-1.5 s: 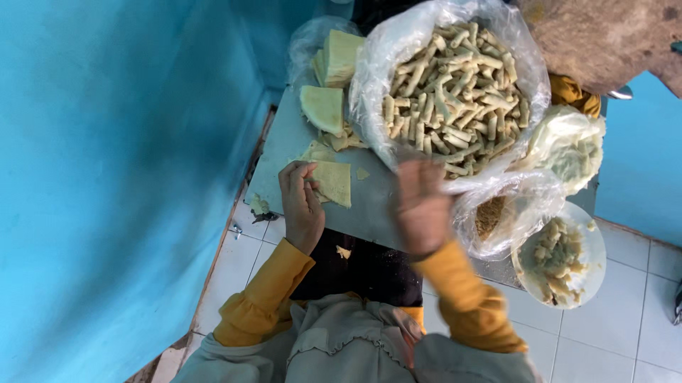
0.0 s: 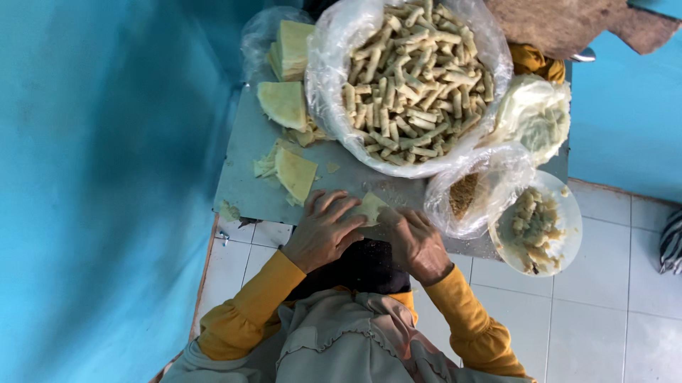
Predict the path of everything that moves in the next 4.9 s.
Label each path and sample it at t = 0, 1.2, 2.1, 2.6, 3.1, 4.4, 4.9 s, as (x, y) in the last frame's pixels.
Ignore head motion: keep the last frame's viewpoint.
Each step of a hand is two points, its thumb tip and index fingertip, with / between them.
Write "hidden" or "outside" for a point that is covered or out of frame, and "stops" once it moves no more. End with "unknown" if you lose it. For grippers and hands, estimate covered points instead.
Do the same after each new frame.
left hand: (361, 238)/(362, 222) (354, 231)/(358, 226) (343, 233)/(350, 223) (350, 232)/(353, 225) (347, 231)/(346, 226) (347, 239)/(356, 224) (351, 230)/(356, 220)
right hand: (389, 229)/(383, 212) (530, 232)/(523, 218) (378, 231)/(351, 205) (457, 185)/(468, 175) (439, 182)/(451, 172) (381, 221)/(372, 200) (371, 234)/(366, 208)

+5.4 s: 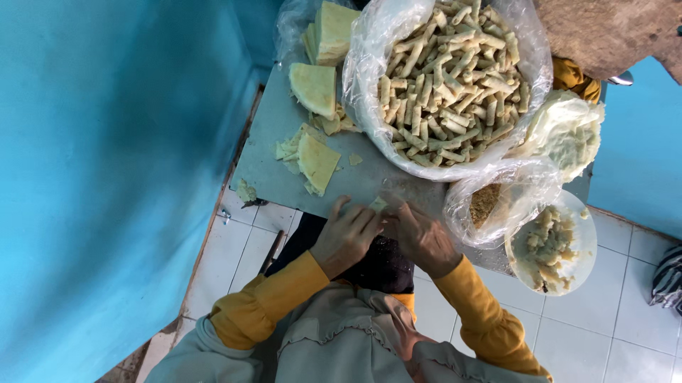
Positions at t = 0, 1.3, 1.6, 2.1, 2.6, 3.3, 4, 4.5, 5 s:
thin pale pastry wrapper: (380, 210) (383, 207) (383, 207) (383, 194) hidden hidden hidden hidden hidden
thin pale pastry wrapper: hidden hidden hidden hidden hidden (380, 179) (396, 221) (395, 221) (391, 218)
left hand: (376, 228)/(378, 215) (368, 220)/(372, 207) (370, 224)/(372, 209) (354, 194)/(345, 155) (284, 163)/(289, 144) (310, 165)/(302, 145) (380, 246)/(378, 232) (379, 244)/(379, 230) (375, 241)/(377, 228)
right hand: (390, 219)/(388, 189) (390, 213)/(389, 187) (398, 214)/(392, 188) (392, 217)/(394, 174) (374, 174)/(367, 136) (399, 170)/(408, 148) (555, 251)/(551, 228) (530, 240)/(530, 228) (522, 236)/(528, 232)

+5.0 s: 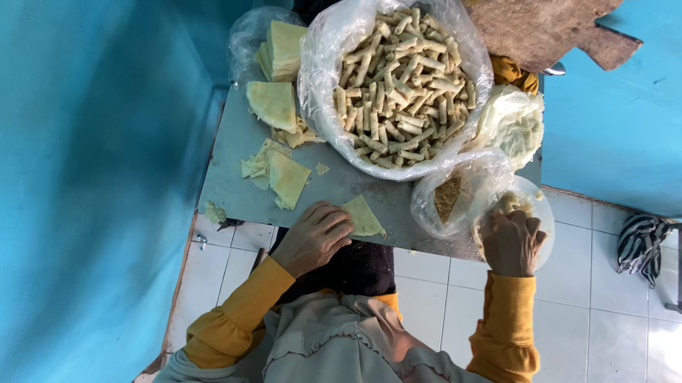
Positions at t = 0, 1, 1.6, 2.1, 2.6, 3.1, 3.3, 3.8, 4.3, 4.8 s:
left hand: (349, 243)/(349, 230) (348, 243)/(349, 234) (341, 223)/(336, 212) (350, 224)/(340, 209) (343, 224)/(335, 206) (342, 223)/(337, 209) (343, 227)/(342, 214) (341, 238)/(353, 221) (345, 225)/(352, 211) (349, 218)/(349, 212)
right hand: (487, 221)/(492, 216) (369, 225)/(355, 197) (377, 235)/(362, 223) (442, 190)/(453, 183) (450, 187)/(456, 177) (373, 238)/(360, 224) (382, 226)/(383, 217) (381, 226)/(376, 207) (362, 217)/(358, 191) (367, 219)/(360, 196)

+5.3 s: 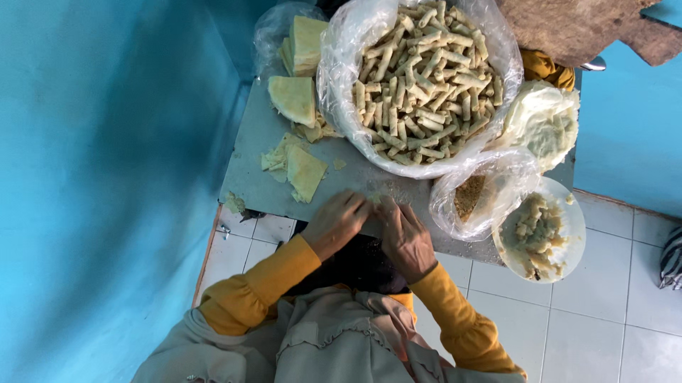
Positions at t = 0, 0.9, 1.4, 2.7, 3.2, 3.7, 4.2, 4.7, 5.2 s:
small stack of triangular pastry wrappers: (305, 172) (305, 172) (307, 172) (324, 182) (305, 169) stops
thin pale pastry wrapper: hidden hidden hidden (352, 194) (378, 214) (382, 221) (388, 223) (378, 223) (384, 224)
left hand: (362, 219)/(366, 209) (366, 224)/(370, 198) (291, 182)/(290, 157) (322, 180)/(320, 164) (361, 227)/(360, 210) (373, 248)/(372, 234) (386, 246)/(383, 238) (365, 240)/(365, 227) (367, 238)/(365, 230)
right hand: (387, 220)/(386, 200) (388, 227)/(386, 194) (386, 192)/(383, 179) (369, 190)/(377, 172) (410, 237)/(397, 225) (518, 242)/(510, 218) (517, 221)/(500, 218) (398, 221)/(387, 192) (480, 208)/(469, 202)

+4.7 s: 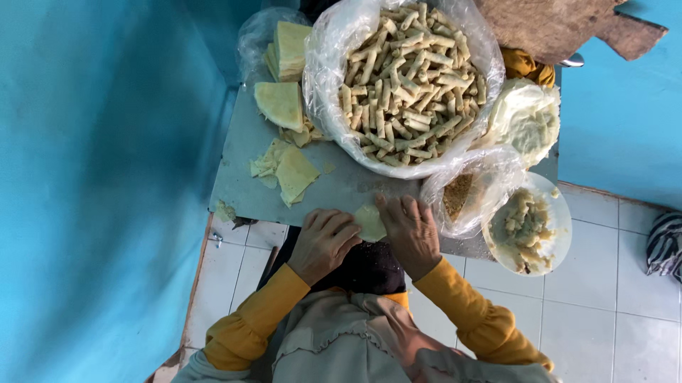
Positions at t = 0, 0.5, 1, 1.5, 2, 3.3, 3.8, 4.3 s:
thin pale pastry wrapper: (370, 223) (376, 224) (374, 225) (367, 214) (370, 223) (370, 225) (367, 214) (367, 205)
left hand: (358, 241)/(358, 229) (359, 239)/(358, 231) (357, 240)/(355, 229) (356, 236)/(352, 227) (356, 232)/(351, 226) (362, 221)/(362, 216) (361, 231)/(364, 222) (359, 219)/(362, 215)
right hand: (389, 221)/(377, 192) (468, 205)/(457, 199) (456, 176)/(465, 168) (376, 235)/(363, 223) (393, 228)/(391, 218) (372, 238)/(368, 216) (376, 218)/(376, 202) (375, 218)/(376, 189)

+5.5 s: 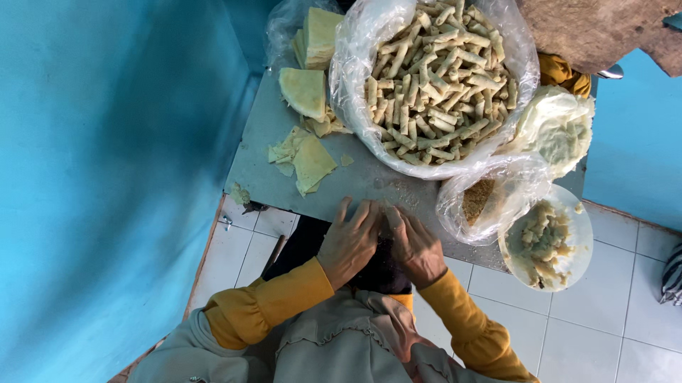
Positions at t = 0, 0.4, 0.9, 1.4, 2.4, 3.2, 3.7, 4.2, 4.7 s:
thin pale pastry wrapper: hidden hidden hidden (366, 175) (392, 220) (389, 226) (379, 224) (383, 226) (383, 228)
left hand: (375, 236)/(378, 210) (344, 186)/(337, 158) (308, 160)/(305, 155) (355, 194)/(352, 174) (373, 244)/(374, 230) (371, 241)/(374, 230) (362, 237)/(365, 229) stops
right hand: (398, 230)/(391, 204) (404, 207)/(396, 172) (382, 188)/(371, 171) (373, 195)/(386, 168) (556, 244)/(544, 214) (526, 235)/(516, 221) (398, 226)/(384, 194) (488, 220)/(471, 207) (475, 175)/(482, 166)

